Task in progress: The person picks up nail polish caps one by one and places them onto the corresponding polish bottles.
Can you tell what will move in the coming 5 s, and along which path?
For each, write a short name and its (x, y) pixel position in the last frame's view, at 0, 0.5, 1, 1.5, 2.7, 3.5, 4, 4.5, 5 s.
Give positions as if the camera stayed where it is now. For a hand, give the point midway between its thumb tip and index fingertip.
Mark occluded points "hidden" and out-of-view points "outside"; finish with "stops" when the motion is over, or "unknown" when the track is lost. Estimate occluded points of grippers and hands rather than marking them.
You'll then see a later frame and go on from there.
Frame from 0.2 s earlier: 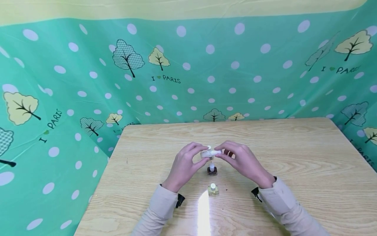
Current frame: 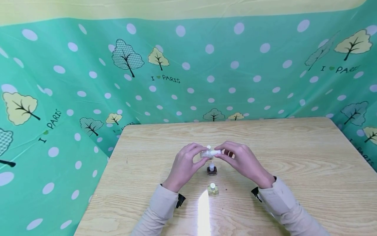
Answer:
pale nail polish bottle with white cap: (209, 154) (209, 154) (209, 153) (209, 151) (208, 143) (204, 137) (202, 137) (205, 141) (204, 143)
left hand: (206, 156) (207, 156) (207, 155) (207, 153) (204, 144) (201, 139) (199, 139) (201, 143) (202, 145)
right hand: (214, 155) (214, 154) (214, 154) (214, 151) (213, 143) (220, 144) (224, 148) (227, 151) (228, 154)

